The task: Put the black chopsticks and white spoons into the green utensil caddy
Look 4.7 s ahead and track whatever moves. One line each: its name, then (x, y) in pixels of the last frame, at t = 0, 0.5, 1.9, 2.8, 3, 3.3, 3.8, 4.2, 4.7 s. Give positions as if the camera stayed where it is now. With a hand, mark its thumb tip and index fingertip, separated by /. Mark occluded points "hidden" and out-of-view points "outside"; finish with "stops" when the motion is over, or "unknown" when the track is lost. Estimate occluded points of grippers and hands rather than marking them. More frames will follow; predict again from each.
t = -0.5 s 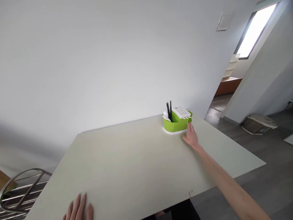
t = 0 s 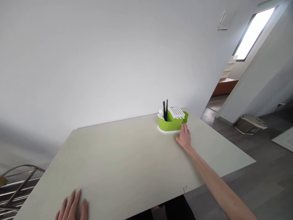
green utensil caddy: (172, 122) (158, 128) (146, 134) stops
bunch of black chopsticks: (165, 111) (150, 118) (137, 123) (136, 123) (135, 123) (126, 120) (94, 133) (89, 165) (79, 184)
bunch of white spoons: (161, 115) (144, 121) (133, 130) stops
right hand: (178, 134)/(182, 123) (165, 142)/(168, 129) (166, 164)/(167, 151) (166, 163)/(164, 155) (166, 163)/(164, 156) (166, 164)/(164, 156) (167, 165)/(164, 158) (167, 166)/(164, 159) (168, 167)/(165, 160)

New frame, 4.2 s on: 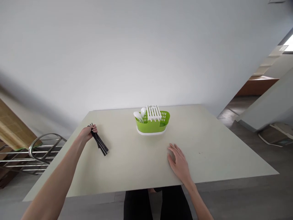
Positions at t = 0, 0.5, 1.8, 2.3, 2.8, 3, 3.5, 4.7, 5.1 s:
bunch of black chopsticks: (99, 141) (91, 154) (94, 153) stops
bunch of white spoons: (140, 115) (140, 115) (140, 115) (143, 111) (143, 111) (144, 111) (142, 114) (106, 149) (105, 152)
left hand: (95, 126)/(94, 125) (102, 132)/(101, 134) (140, 117)/(137, 110) (143, 115)/(141, 110) (144, 114)/(142, 110) (144, 115)/(143, 111) (142, 108)/(141, 111) (108, 135)/(105, 138) (112, 140)/(108, 140)

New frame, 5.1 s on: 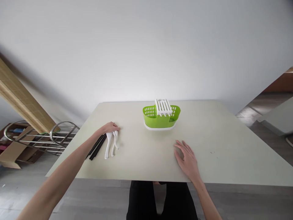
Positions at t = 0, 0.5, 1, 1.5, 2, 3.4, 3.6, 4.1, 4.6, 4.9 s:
green utensil caddy: (161, 117) (161, 117) (161, 117) (161, 117) (161, 117) (121, 113) (116, 112) stops
left hand: (119, 130)/(115, 130) (123, 128)/(118, 130) (126, 125)/(121, 127) (122, 122)/(118, 123) (131, 158)/(133, 147) (129, 159)/(132, 148) (129, 159)/(132, 149) (130, 160)/(133, 147) (131, 163)/(134, 150) unknown
right hand: (176, 151)/(174, 146) (176, 151)/(174, 146) (176, 151)/(174, 146) (176, 151)/(174, 147) (175, 151)/(174, 143) (132, 122)/(127, 116) (127, 122)/(122, 116) (149, 134)/(145, 123) (167, 156)/(168, 143) (167, 156)/(168, 144)

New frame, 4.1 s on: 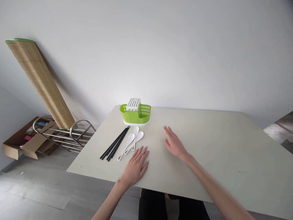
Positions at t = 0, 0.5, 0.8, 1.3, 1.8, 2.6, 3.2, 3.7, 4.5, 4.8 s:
green utensil caddy: (135, 114) (135, 114) (135, 114) (135, 114) (135, 114) (135, 114) (135, 114) (137, 112) (155, 113) (175, 114)
right hand: (167, 140)/(163, 128) (188, 166)/(188, 152) (188, 166)/(188, 153) unknown

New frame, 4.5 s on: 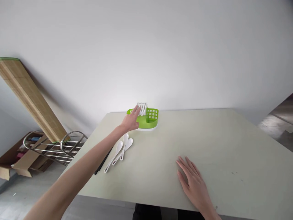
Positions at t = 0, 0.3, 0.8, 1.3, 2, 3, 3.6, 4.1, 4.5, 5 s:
green utensil caddy: (144, 119) (164, 119) (175, 119) stops
bunch of black chopsticks: (102, 164) (102, 164) (102, 164) (102, 164) (102, 164) (102, 164) (107, 155) (121, 154) (147, 156) (160, 159)
bunch of white spoons: (119, 150) (119, 150) (119, 150) (122, 150) (152, 150) (197, 155) stops
left hand: (136, 123)/(141, 108) (157, 123)/(162, 107) (170, 123)/(176, 107) (129, 146)/(131, 137) (157, 151)/(158, 140) (151, 150)/(153, 141) (108, 155)/(109, 145) (123, 157)/(121, 146) (150, 162)/(147, 149) (158, 163)/(158, 151)
right hand: (178, 173)/(176, 161) (178, 172)/(176, 160) (179, 171)/(176, 160) (180, 173)/(176, 162) (182, 170)/(183, 157) (208, 161)/(212, 152) (207, 164)/(210, 154) (207, 163)/(211, 154) (203, 164)/(206, 153) (192, 170)/(187, 162)

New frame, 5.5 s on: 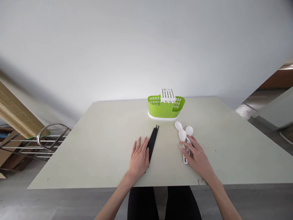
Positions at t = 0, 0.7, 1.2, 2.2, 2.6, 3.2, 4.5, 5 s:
bunch of white spoons: (185, 138) (186, 136) (193, 135) (193, 136) (194, 137) (195, 139) (197, 143) (197, 143)
pair of black chopsticks: hidden hidden (149, 142) (125, 140) (112, 145) (118, 149) (154, 163) (171, 167)
left hand: (148, 150)/(150, 138) (145, 149)/(149, 138) (143, 149)/(148, 138) (119, 146)/(118, 146) (104, 150)/(102, 153) (107, 155)/(107, 158) (117, 150)/(133, 157) (132, 158)/(138, 177)
right hand: (183, 149)/(180, 144) (188, 147)/(183, 141) (198, 148)/(192, 142) (197, 148)/(192, 143) (198, 150)/(193, 144) (200, 150)/(198, 143) (161, 155)/(158, 166) (180, 158)/(173, 171)

